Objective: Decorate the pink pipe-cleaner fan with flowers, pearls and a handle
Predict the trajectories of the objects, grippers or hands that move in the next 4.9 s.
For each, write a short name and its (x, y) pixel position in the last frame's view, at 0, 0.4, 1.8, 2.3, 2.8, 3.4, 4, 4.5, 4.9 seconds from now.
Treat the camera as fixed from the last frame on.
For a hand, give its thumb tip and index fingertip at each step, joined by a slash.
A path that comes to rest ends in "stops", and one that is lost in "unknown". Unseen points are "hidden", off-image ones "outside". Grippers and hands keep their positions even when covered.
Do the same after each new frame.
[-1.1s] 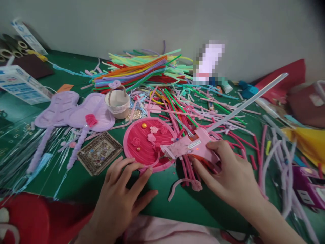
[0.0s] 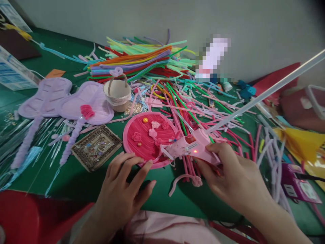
pink hot glue gun: (192, 146) (192, 147) (192, 148) (193, 146) (196, 142) (190, 142) (190, 142) (196, 137) (196, 137)
light pink pipe-cleaner flower: (153, 134) (153, 134) (153, 134) (153, 134) (153, 134) (153, 132) (156, 143) (160, 156) (159, 155)
left hand: (148, 179)/(152, 166) (150, 178)/(155, 164) (150, 176)/(155, 165) (150, 176)/(155, 164) (138, 154)/(143, 149) (153, 130)/(152, 132) (156, 125)/(151, 129) (150, 162)/(159, 160) (159, 165)/(159, 165)
right hand: (203, 157)/(203, 154) (202, 157)/(203, 155) (202, 156)/(204, 156) (202, 153)/(204, 155) (197, 153)/(209, 150) (193, 152)/(203, 148) (192, 154)/(203, 149) (196, 150)/(208, 145) (195, 149)/(209, 145)

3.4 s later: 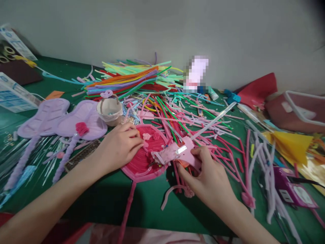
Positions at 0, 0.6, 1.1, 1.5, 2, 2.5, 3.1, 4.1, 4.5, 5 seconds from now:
pink hot glue gun: (179, 152) (179, 152) (184, 147) (184, 147) (186, 147) (188, 136) (184, 136) (186, 163) stops
light pink pipe-cleaner flower: (145, 144) (147, 155) (149, 168) stops
left hand: (144, 143)/(143, 144) (146, 138)/(142, 141) (139, 174)/(148, 172) (148, 177)/(149, 177) (148, 193)/(149, 173) (153, 199)/(154, 175) (149, 201)/(151, 184) (142, 190)/(146, 177) (137, 188)/(142, 176) (134, 183)/(140, 176)
right hand: (181, 162)/(191, 157) (181, 164)/(191, 159) (185, 159)/(196, 154) (184, 159)/(196, 154) (185, 159)/(198, 154) (186, 148)/(201, 144) (182, 148)/(197, 143) (190, 174)/(199, 170) (190, 174)/(193, 170) (193, 174)/(197, 171)

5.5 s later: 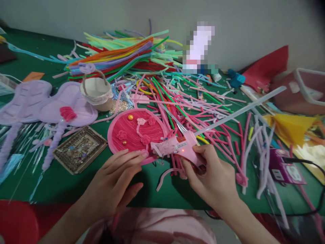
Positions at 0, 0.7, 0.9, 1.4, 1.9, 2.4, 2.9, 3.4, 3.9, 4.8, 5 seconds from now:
pink hot glue gun: (180, 147) (184, 137) (183, 138) (182, 137) (185, 119) (162, 117) (163, 115) (164, 116) (166, 113) (159, 116) (159, 117)
dark pink pipe-cleaner flower: (122, 135) (122, 135) (122, 135) (122, 135) (122, 135) (120, 136) (120, 131) (126, 131) (125, 127) stops
left hand: (137, 179)/(143, 169) (138, 182)/(141, 168) (146, 180)/(148, 158) (152, 180)/(149, 158) (121, 147)/(121, 138) (123, 136)/(121, 132) (118, 128)/(118, 130) (124, 129)/(128, 128) (122, 125)/(123, 125) stops
right hand: (186, 157)/(193, 152) (183, 149)/(197, 145) (183, 150)/(196, 145) (181, 148)/(193, 143) (182, 133)/(197, 130) (169, 126)/(171, 121) (171, 125)/(174, 120) (173, 126)/(175, 124) (164, 125)/(175, 114) (168, 124)/(166, 116) (168, 124)/(166, 117)

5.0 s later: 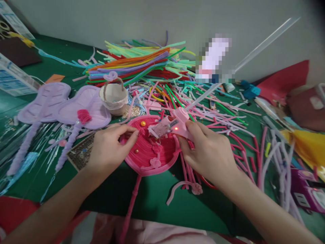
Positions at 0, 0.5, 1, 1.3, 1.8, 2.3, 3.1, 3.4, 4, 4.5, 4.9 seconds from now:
pink hot glue gun: (173, 125) (176, 125) (182, 124) (181, 124) (190, 120) (198, 116) (212, 123) stops
dark pink pipe-cleaner flower: (139, 134) (140, 134) (145, 135) (145, 135) (149, 138) (152, 139) (149, 138) stops
large gold pearl: (143, 123) (143, 123) (143, 123) (143, 123) (143, 123) (143, 123) (143, 123) (141, 121) (148, 137) (148, 138) (154, 160)
left hand: (136, 132)/(136, 133) (138, 133)/(138, 135) (143, 135)/(143, 136) (143, 135)/(142, 137) (146, 142)/(147, 140) (149, 149)/(152, 142) (134, 180)/(140, 170) (141, 191)/(146, 178) (140, 186)/(146, 176) stops
right hand: (185, 134)/(182, 127) (186, 135)/(184, 128) (184, 135)/(192, 137) (183, 136)/(190, 138) (186, 131)/(203, 137) (192, 124)/(200, 133) (161, 120)/(160, 122) (144, 123)/(144, 123) (151, 137)/(150, 138) (152, 138)/(152, 140) (159, 161)/(156, 163)

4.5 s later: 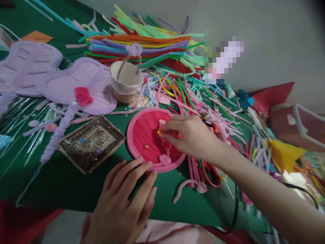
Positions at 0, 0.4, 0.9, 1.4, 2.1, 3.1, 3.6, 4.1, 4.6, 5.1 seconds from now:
large gold pearl: (159, 133) (168, 158) (166, 160) (165, 160) (164, 160) (168, 143) (172, 141) (166, 144) (161, 130) (159, 132)
right hand: (164, 133)/(162, 136) (174, 159)/(169, 160) (170, 160)/(167, 163) (170, 160)/(168, 164) (170, 158)/(167, 162) (171, 145)/(169, 146) (174, 143)/(170, 144) (169, 145)/(167, 147) (166, 131)/(163, 132) (162, 132)/(160, 134)

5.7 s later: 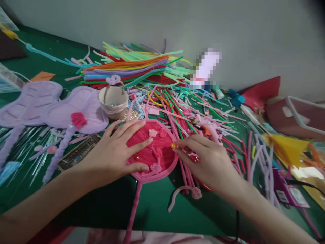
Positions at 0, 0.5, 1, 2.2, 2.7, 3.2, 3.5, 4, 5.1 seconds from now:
pink hot glue gun: (209, 128) (209, 128) (209, 128) (211, 127) (241, 138) (226, 151) (265, 156) (201, 167) (199, 166)
large gold pearl: (174, 146) (161, 152) (158, 153) (185, 180) stops
straight light pink pipe cleaner: hidden hidden hidden hidden (153, 144) (177, 180) (172, 146) (142, 129) (142, 129)
left hand: (146, 163)/(153, 141) (148, 171)/(154, 141) (148, 171)/(152, 142) (154, 195)/(163, 171) (149, 191)/(159, 171) (184, 195)/(169, 191) (157, 188)/(151, 191) (152, 183)/(154, 173) (154, 171)/(153, 172)
right hand: (179, 147)/(174, 148) (165, 153)/(162, 155) (159, 154)/(158, 155) (206, 133)/(216, 136) (228, 151)/(251, 149) (217, 165)/(243, 167) (240, 170)/(266, 175) (207, 182)/(214, 179) (207, 180)/(214, 178)

